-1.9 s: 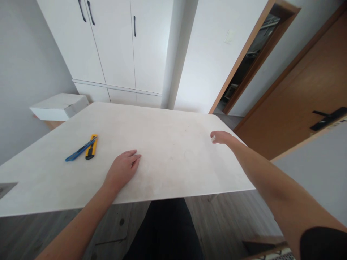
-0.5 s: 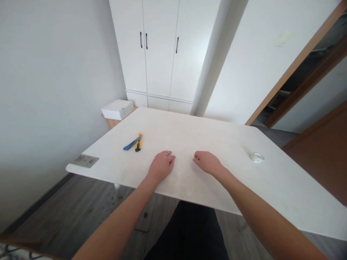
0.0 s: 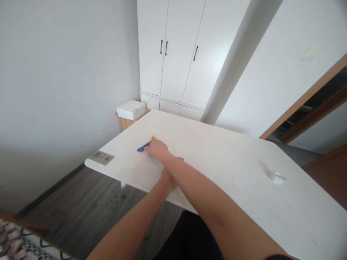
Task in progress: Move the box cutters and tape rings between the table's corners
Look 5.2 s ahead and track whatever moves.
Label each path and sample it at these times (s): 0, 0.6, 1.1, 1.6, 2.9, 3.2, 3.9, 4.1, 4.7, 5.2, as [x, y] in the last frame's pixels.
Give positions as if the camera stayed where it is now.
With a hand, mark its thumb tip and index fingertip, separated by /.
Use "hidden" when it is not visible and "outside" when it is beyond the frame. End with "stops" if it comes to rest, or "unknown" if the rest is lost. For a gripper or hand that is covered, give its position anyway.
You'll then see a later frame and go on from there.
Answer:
yellow box cutter: [153, 138] [165, 135] [263, 181] [283, 195] [295, 199] stops
blue box cutter: [144, 147] [144, 147] [144, 147] [144, 147] hidden [159, 144] [221, 157] [238, 160] [292, 202] [301, 208]
right hand: [147, 147]/[152, 145] [168, 141]/[168, 140] [278, 190]/[269, 185] [299, 205]/[286, 195] [138, 145]/[141, 145] [162, 150]/[163, 149] unknown

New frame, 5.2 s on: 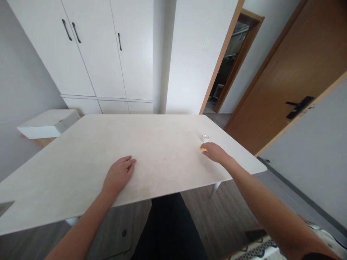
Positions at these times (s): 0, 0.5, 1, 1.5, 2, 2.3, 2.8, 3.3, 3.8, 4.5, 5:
right hand: [202, 153]/[199, 150] [169, 162]/[170, 151] stops

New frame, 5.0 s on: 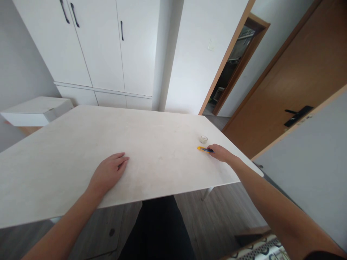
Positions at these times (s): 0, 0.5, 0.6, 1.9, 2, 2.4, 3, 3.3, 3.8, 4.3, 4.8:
yellow box cutter: [204, 149] [204, 134] [201, 136] [72, 141] [72, 143] [84, 138] [52, 161] stops
blue box cutter: [208, 149] [206, 134] [203, 135] [74, 139] [74, 140] [86, 136] [63, 149] [49, 157] stops
right hand: [211, 152]/[207, 150] [201, 140]/[205, 137] [200, 142]/[203, 139] [73, 150]/[83, 142] [69, 151]/[82, 144] [80, 145]/[91, 140] [44, 158]/[48, 150] [60, 147]/[63, 141] [170, 145]/[169, 143] [170, 163]/[172, 150] [170, 164]/[173, 151]

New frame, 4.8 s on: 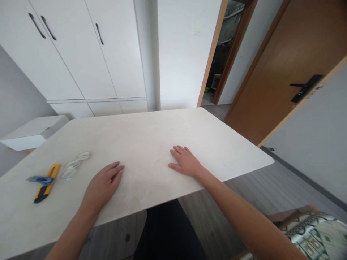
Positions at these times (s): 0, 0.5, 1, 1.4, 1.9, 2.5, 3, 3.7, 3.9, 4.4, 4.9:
clear tape ring: [83, 156] [83, 156] [83, 156] [83, 156] [83, 156] [83, 156] [83, 156] [83, 156] [83, 156] [77, 153] [68, 163]

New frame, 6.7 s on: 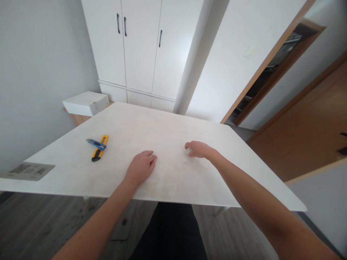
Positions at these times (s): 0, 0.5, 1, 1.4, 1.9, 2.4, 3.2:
clear tape ring: [188, 149] [187, 150] [185, 148] [182, 151] [183, 151] [182, 151] [214, 146]
right hand: [190, 154]/[185, 149] [202, 166]/[197, 152] [185, 157]/[183, 144] [184, 156]/[181, 151] [184, 158]/[181, 150] [184, 158]/[180, 151] [216, 152]/[211, 147]

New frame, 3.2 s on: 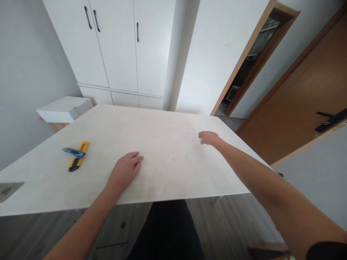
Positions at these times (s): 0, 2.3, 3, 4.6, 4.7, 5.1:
yellow box cutter: [79, 156] [73, 155] [97, 144] [223, 152] stops
blue box cutter: [74, 152] [74, 152] [74, 152] [74, 152] [79, 150] [101, 142]
clear tape ring: [201, 139] [217, 139] stops
right hand: [203, 145]/[198, 140] [70, 156]/[79, 155] [107, 151]/[108, 149] [75, 157]/[85, 153] [63, 160]/[76, 150] [109, 142]/[106, 143]

